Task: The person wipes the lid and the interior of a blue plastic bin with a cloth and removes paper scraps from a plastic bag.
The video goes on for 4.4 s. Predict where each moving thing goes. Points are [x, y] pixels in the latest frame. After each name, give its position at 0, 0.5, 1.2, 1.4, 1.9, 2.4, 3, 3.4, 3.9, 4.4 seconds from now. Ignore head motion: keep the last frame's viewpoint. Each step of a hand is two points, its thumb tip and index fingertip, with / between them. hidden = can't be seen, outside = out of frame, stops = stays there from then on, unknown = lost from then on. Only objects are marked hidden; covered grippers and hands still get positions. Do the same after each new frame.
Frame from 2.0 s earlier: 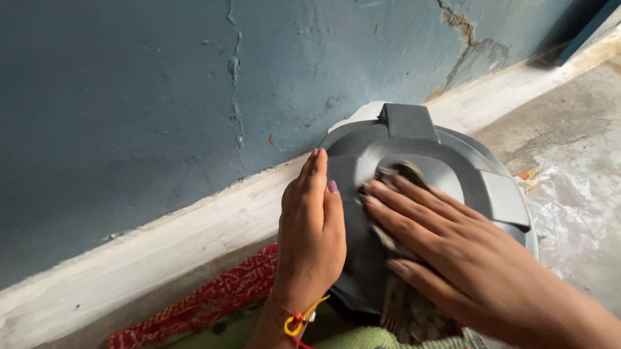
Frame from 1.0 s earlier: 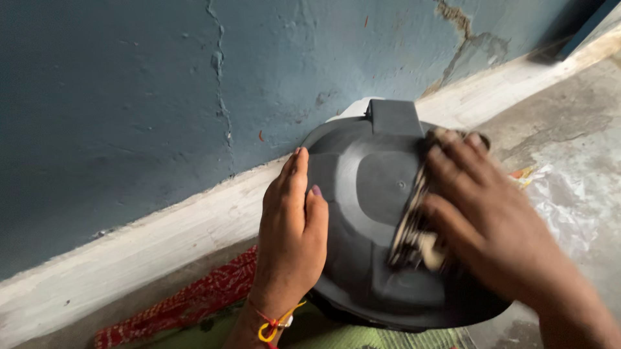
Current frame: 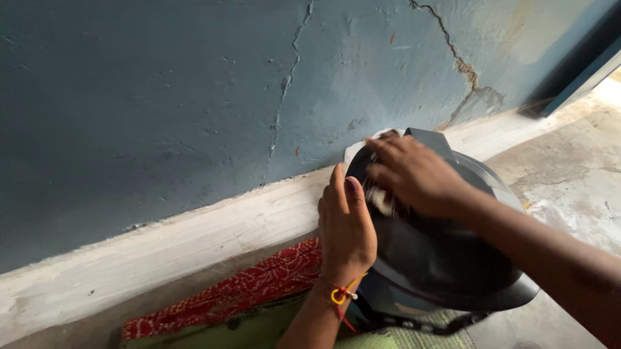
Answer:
striped brown cloth: [386, 179] [378, 193] [402, 155] [433, 142] [429, 194] [402, 154] [379, 142] [392, 139] [411, 134] [413, 181]
blue plastic bin with dark hinged lid: [437, 225] [432, 229] [440, 235] [441, 234] [439, 233] [436, 235] [437, 238] [434, 236] stops
left hand: [356, 184]/[340, 165] [367, 181]/[343, 164] [382, 187]/[348, 170] [382, 186]/[350, 170] [388, 187]/[354, 168] [387, 192]/[350, 171] [389, 194]/[355, 171] [389, 197]/[354, 170] [390, 197]/[352, 169] [374, 190]/[352, 168]
right hand: [378, 178]/[367, 145] [372, 188]/[358, 171] [408, 157]/[402, 147] [441, 137]/[437, 142] [440, 189]/[450, 156] [417, 139]/[420, 131] [381, 134]/[394, 146] [390, 126]/[404, 142] [424, 123]/[435, 137] [417, 220]/[401, 176]

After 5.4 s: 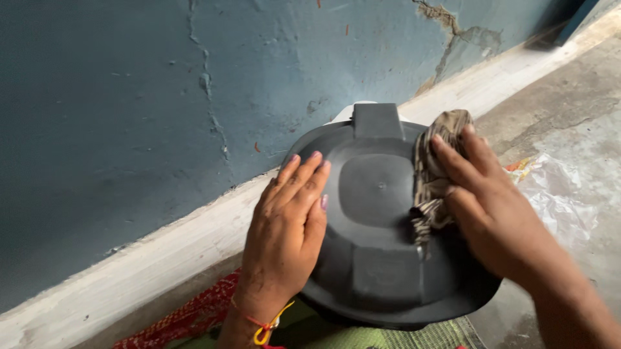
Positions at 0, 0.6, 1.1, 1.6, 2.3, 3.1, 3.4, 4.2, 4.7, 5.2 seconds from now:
striped brown cloth: [439, 174] [459, 176] [442, 167] [372, 206] [365, 207] [344, 217] [388, 175] [426, 197] [430, 183] [415, 167]
blue plastic bin with dark hinged lid: [388, 215] [390, 213] [374, 202] [363, 202] [358, 197] [352, 202] stops
left hand: [321, 199]/[324, 165] [309, 182]/[281, 154] [317, 198]/[273, 162] [318, 200]/[292, 158] [316, 209]/[312, 174] [187, 198]/[273, 151] [367, 248]/[330, 170] [402, 247]/[354, 188] [412, 270]/[366, 192] [423, 285]/[360, 191]
right hand: [448, 187]/[440, 137] [475, 184]/[454, 145] [461, 166]/[439, 137] [383, 237]/[362, 195] [376, 283]/[347, 226] [350, 266]/[335, 212] [395, 206]/[377, 166] [400, 246]/[455, 180] [424, 214]/[460, 158] [421, 211]/[423, 140]

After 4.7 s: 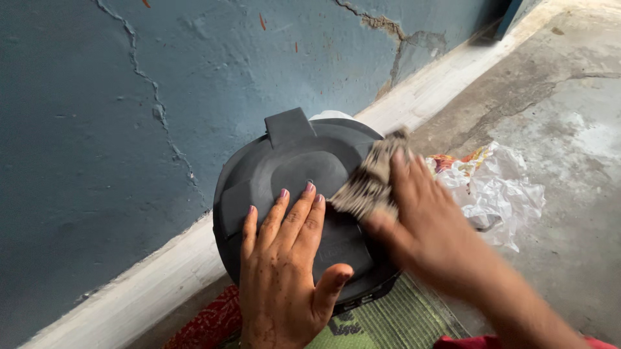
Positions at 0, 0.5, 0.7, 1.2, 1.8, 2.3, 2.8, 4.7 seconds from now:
striped brown cloth: [376, 179] [356, 167] [319, 200] [304, 201] [281, 263] [345, 275] [301, 183] hidden
blue plastic bin with dark hinged lid: [310, 208] [310, 208] [310, 208] [310, 208] [323, 213] [330, 221] [345, 230] [346, 223]
left hand: [351, 268]/[316, 197] [365, 280]/[309, 197] [340, 272]/[283, 181] [328, 279]/[257, 170] [243, 238]/[251, 215] [402, 306]/[380, 248] [390, 233]/[341, 165] unknown
right hand: [372, 211]/[403, 151] [364, 209]/[363, 140] [322, 291]/[309, 221] [315, 278]/[299, 219] [402, 202]/[417, 151] [440, 162]/[416, 155] [440, 148]/[415, 162] [429, 192]/[426, 164]

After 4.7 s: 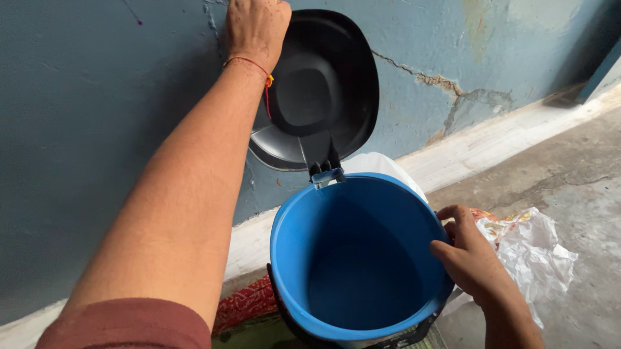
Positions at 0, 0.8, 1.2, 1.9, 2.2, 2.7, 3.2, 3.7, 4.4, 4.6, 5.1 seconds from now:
striped brown cloth: hidden [339, 171] [316, 272] [376, 205] [397, 222] [390, 203] [334, 189] [363, 192] [407, 203] [412, 205] [434, 222]
blue plastic bin with dark hinged lid: [359, 254] [353, 258] [353, 258] [353, 258] [361, 260] [368, 260] [370, 261] [364, 265] [375, 266] [371, 264] [369, 261]
right hand: [430, 242]/[435, 217] [402, 232]/[418, 210] [345, 271]/[336, 236] [387, 233]/[393, 206] [406, 236]/[419, 220] [411, 197]/[415, 186] [348, 178]/[352, 175] [380, 187]/[386, 182] [429, 221]/[437, 224] [441, 218]/[445, 206] [437, 227]/[446, 213]

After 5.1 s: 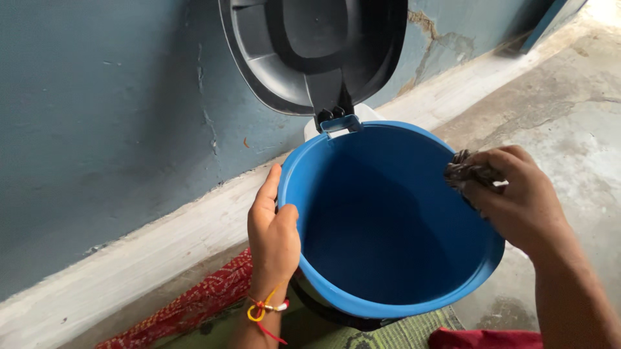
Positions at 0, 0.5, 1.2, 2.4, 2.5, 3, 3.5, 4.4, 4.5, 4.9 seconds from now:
striped brown cloth: [468, 173] [385, 291] [287, 181] [310, 147] [318, 143] [320, 141] [319, 139] [292, 173] [304, 152] [294, 187]
left hand: [290, 209]/[278, 166] [291, 208]/[279, 168] [270, 185]/[297, 181] [299, 206]/[291, 165] [298, 207]/[287, 166] [297, 208]/[286, 165] [297, 208]/[286, 164] [298, 203]/[301, 175] [297, 208]/[296, 169] [297, 206]/[302, 181]
right hand: [474, 177]/[480, 161] [396, 289]/[383, 288] [306, 208]/[294, 191] [316, 157]/[307, 143] [322, 146]/[317, 132] [306, 171]/[323, 141] [300, 173]/[320, 136] [298, 181]/[297, 180] [306, 158]/[304, 155] [306, 188]/[295, 187]

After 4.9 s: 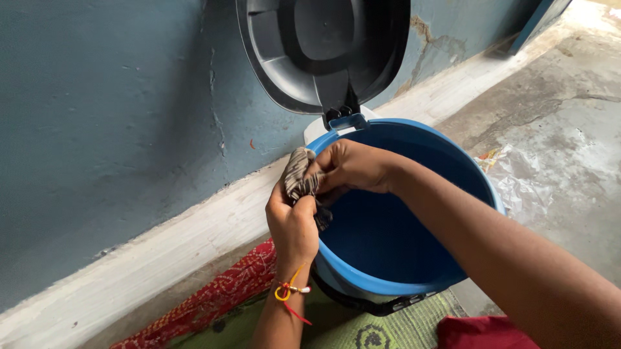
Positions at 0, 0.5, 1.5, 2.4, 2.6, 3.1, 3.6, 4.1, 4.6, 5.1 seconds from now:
striped brown cloth: [304, 182] [308, 190] [334, 240] [335, 176] [344, 253] [322, 177] [335, 141] [308, 171] [339, 142] [340, 156]
left hand: [308, 199]/[311, 176] [289, 183]/[300, 169] [301, 184]/[298, 161] [299, 186]/[296, 163] [298, 185]/[294, 163] [295, 182]/[296, 162] [289, 176]/[296, 161] [288, 177]/[301, 169] [289, 180]/[292, 167] [292, 178]/[294, 163]
right hand: [315, 182]/[304, 182] [320, 190]/[310, 188] [329, 241]/[319, 245] [337, 179]/[331, 178] [331, 235]/[322, 244] [336, 163]/[319, 164] [340, 126]/[328, 121] [313, 169]/[304, 164] [346, 137]/[345, 112] [348, 150]/[351, 120]

